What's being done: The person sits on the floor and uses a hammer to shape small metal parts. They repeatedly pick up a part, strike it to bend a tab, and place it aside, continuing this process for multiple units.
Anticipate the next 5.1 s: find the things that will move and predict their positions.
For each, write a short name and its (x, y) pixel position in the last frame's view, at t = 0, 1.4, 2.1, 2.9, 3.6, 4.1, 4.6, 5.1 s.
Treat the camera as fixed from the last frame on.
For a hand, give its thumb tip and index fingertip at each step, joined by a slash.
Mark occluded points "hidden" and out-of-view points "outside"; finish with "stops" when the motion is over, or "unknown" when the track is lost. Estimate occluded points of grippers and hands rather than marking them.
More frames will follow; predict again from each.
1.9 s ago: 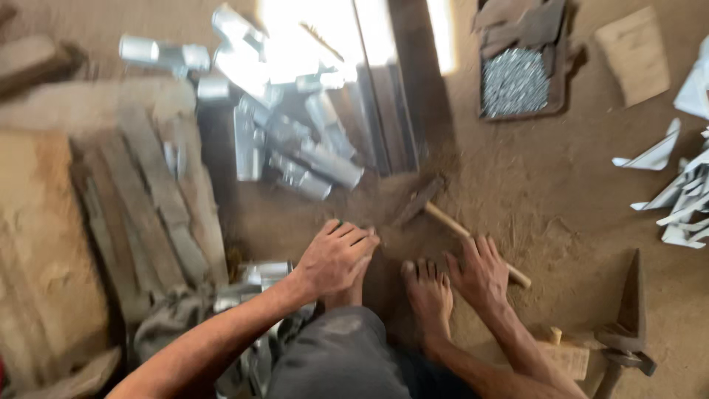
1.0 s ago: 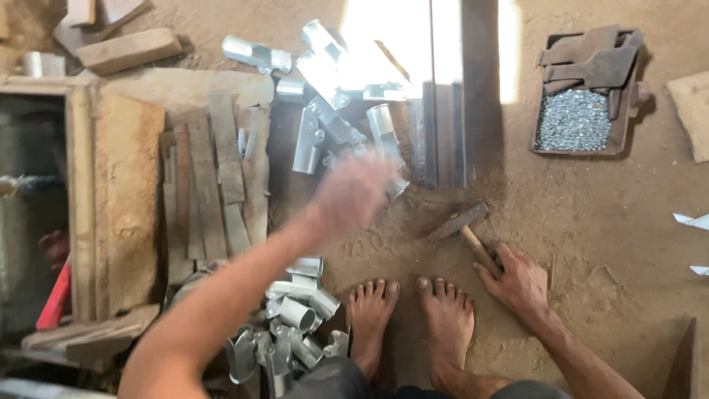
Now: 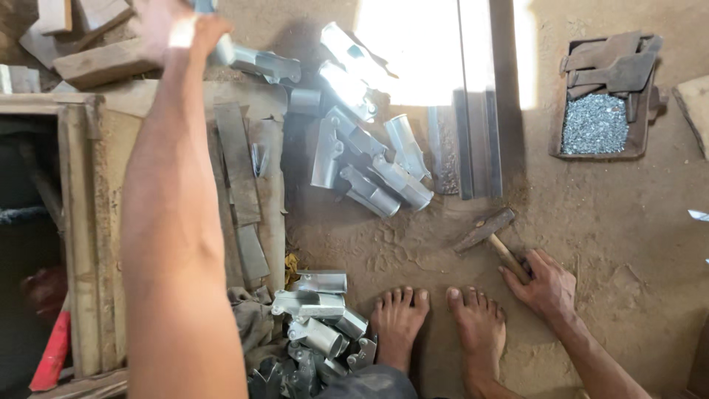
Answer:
wooden-handled hammer: (497, 244) (485, 223) (487, 249) (500, 267) stops
silver tubular metal bracket: (407, 146) (407, 146) (408, 142) (417, 300) (424, 282) (430, 278) (433, 266) (448, 283)
pair of silver metal brackets: (214, 33) (193, 74) stops
pair of silver metal brackets: (348, 70) outside (245, 7) (245, 7) hidden hidden hidden hidden
left hand: (210, 16)/outside (267, 8)/outside (424, 138)/(391, 117) (435, 282)/(435, 256) (439, 276)/(429, 234) (448, 268)/(436, 230) (454, 286)/(438, 225) (436, 235)/(455, 234)
right hand: (499, 268)/(519, 261) (502, 271)/(519, 263) (494, 295)/(509, 281) (570, 152)/(599, 133) (629, 137)/(619, 130) (464, 210)/(468, 203) (469, 226)/(472, 213) (465, 278)/(466, 262)

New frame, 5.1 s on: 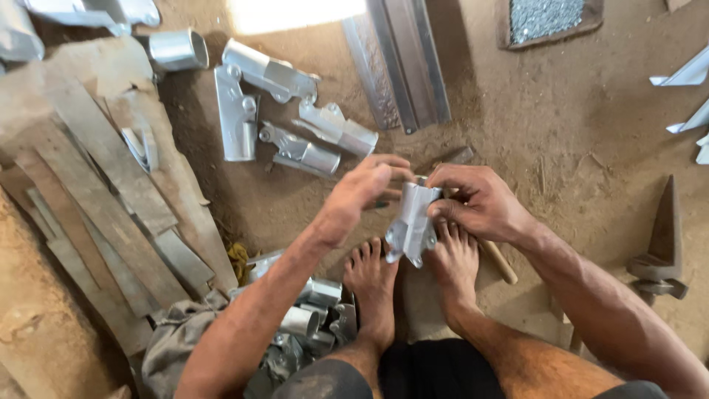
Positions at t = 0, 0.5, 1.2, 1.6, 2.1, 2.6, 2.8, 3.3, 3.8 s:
wooden-handled hammer: (487, 246) (487, 246) (487, 246) (463, 191) (500, 190) (480, 162) (497, 200) (494, 209) (669, 277)
silver tubular metal bracket: (413, 222) (416, 211) (405, 210) (402, 161) (403, 153) (404, 145) (403, 145) (399, 147) (406, 139)
left hand: (387, 173)/(410, 164) (378, 195)/(414, 164) (411, 207)/(406, 167) (402, 165)/(391, 120) (406, 156)/(393, 111) (405, 151)/(394, 107) (405, 150)/(395, 105) (404, 149)/(395, 105) (408, 146)/(399, 99)
right hand: (431, 210)/(428, 192) (430, 198)/(430, 180) (426, 201)/(426, 174) (478, 225)/(488, 210) (509, 217)/(524, 213) (511, 210)/(519, 209) (512, 212)/(521, 209) (505, 216)/(514, 211) (513, 226)/(527, 221)

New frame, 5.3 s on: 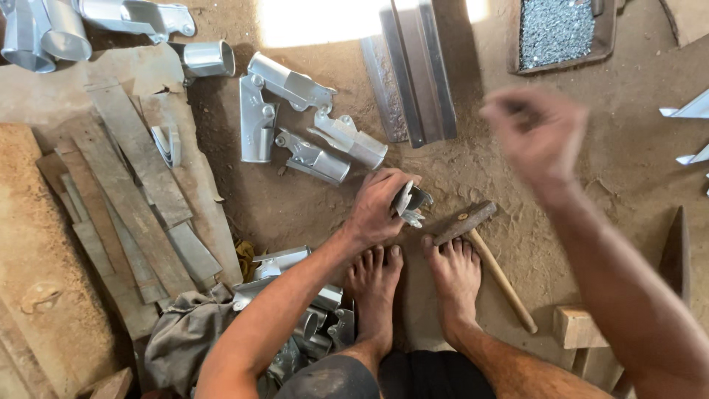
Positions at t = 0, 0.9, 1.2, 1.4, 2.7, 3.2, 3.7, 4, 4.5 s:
wooden-handled hammer: (480, 244) (480, 244) (480, 244) (480, 244) (497, 210) (478, 194) (458, 177) (456, 175) (495, 233)
silver tubular metal bracket: (410, 204) (407, 213) (409, 212) (410, 208) (387, 158) stops
left hand: (416, 207)/(420, 177) (407, 210)/(418, 181) (404, 212)/(419, 179) (405, 212)/(417, 183) (398, 166)/(396, 150) (394, 162)/(395, 146) stops
right hand: (496, 94)/(492, 94) (424, 211)/(411, 190) (414, 195)/(413, 180) (413, 181)/(409, 172) (526, 258)/(538, 252) (507, 218)/(521, 213) (501, 220)/(519, 222) (502, 222)/(522, 228) (499, 225)/(517, 225)

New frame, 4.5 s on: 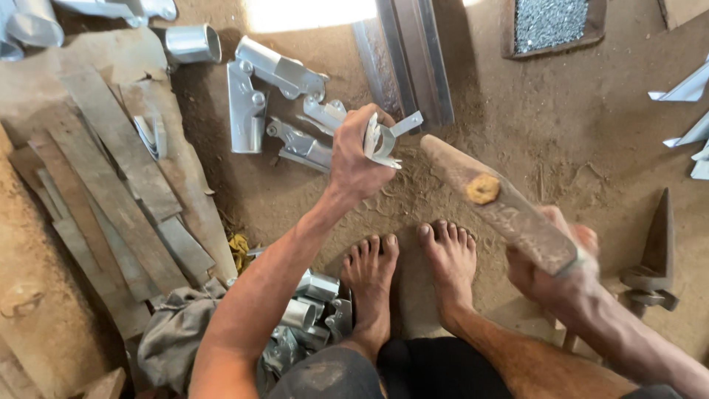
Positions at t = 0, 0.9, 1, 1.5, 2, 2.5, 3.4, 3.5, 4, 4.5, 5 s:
wooden-handled hammer: (504, 211) (478, 181) (485, 211) (497, 242) (497, 242) (497, 242) (497, 242) (497, 242) (497, 242) (497, 242) (463, 212)
silver tubular metal bracket: (383, 141) (383, 135) (375, 133) outside hidden hidden hidden hidden hidden hidden hidden
silver tubular metal bracket: (323, 115) (323, 115) (323, 115) (323, 115) (352, 118) (395, 226) (419, 227) (416, 219) (409, 218) (409, 216) (403, 202)
left hand: (387, 149)/(388, 132) (385, 151)/(388, 130) (386, 161)/(392, 131) (391, 78)/(349, 11) (359, 134)/(369, 105) (395, 194)/(403, 182) (394, 201)/(426, 183) (385, 204)/(415, 173) (387, 211)/(410, 173) (413, 219)/(411, 173) (408, 204)/(404, 162)
right hand: (496, 208)/(514, 208) (490, 205)/(502, 209) (496, 232)/(507, 227) (542, 35)/(550, 26) (564, 24)/(558, 19) (415, 134)/(420, 127) (434, 220)/(433, 209) (430, 213)/(430, 199) (424, 206)/(424, 197) (427, 206)/(424, 199) (461, 218)/(472, 194)

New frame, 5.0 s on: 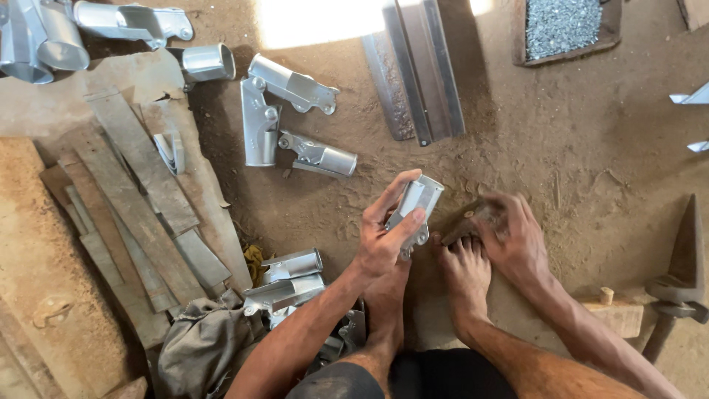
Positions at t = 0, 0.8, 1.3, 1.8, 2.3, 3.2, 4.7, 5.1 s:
wooden-handled hammer: (476, 222) (519, 222) (552, 246) (488, 170) (524, 216) (481, 250) stops
silver tubular metal bracket: (415, 211) (414, 167) (413, 166) (410, 163) (413, 162) (387, 198) (418, 205) (414, 207)
left hand: (420, 213)/(416, 171) (419, 169)/(409, 126) (418, 167)/(410, 125) (419, 163)/(411, 122) (419, 161)/(412, 119) (397, 210)/(408, 186) (422, 208)/(417, 176) (422, 213)/(422, 179)
right hand: (475, 225)/(486, 201) (550, 276)/(560, 258) (537, 231)/(547, 225) (536, 228)/(550, 221) (536, 234)/(550, 224) (564, 172)/(563, 166) (421, 145)/(428, 139) (443, 183)/(437, 169)

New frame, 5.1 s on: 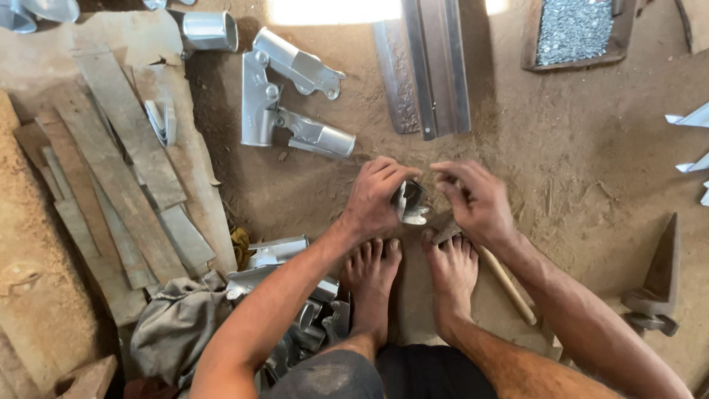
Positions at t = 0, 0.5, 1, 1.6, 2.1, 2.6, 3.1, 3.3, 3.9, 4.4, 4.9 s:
wooden-handled hammer: (490, 260) (490, 260) (490, 260) (480, 241) (513, 198) (505, 197) (481, 166) (518, 223) (505, 208) (470, 170) (487, 243)
silver tubular metal bracket: (411, 202) (412, 204) (412, 201) (391, 142) (393, 163) (392, 157) (393, 154) (395, 156) (394, 153) (393, 151) outside
left hand: (417, 208)/(421, 174) (418, 201)/(429, 169) (428, 208)/(426, 173) (405, 152)/(400, 134) (405, 172)/(400, 150) (403, 166)/(400, 144) (400, 161)/(401, 143) (399, 163)/(400, 147) (399, 160)/(400, 143) (399, 160)/(398, 142) (438, 88)/outside
right hand: (441, 180)/(437, 165) (413, 200)/(422, 181) (426, 181)/(426, 165) (496, 276)/(502, 261) (529, 244)/(538, 243) (512, 231)/(523, 219) (516, 232)/(532, 237) (517, 228)/(529, 220) (525, 226)/(542, 218) (488, 205)/(500, 211) (549, 155)/(549, 147)

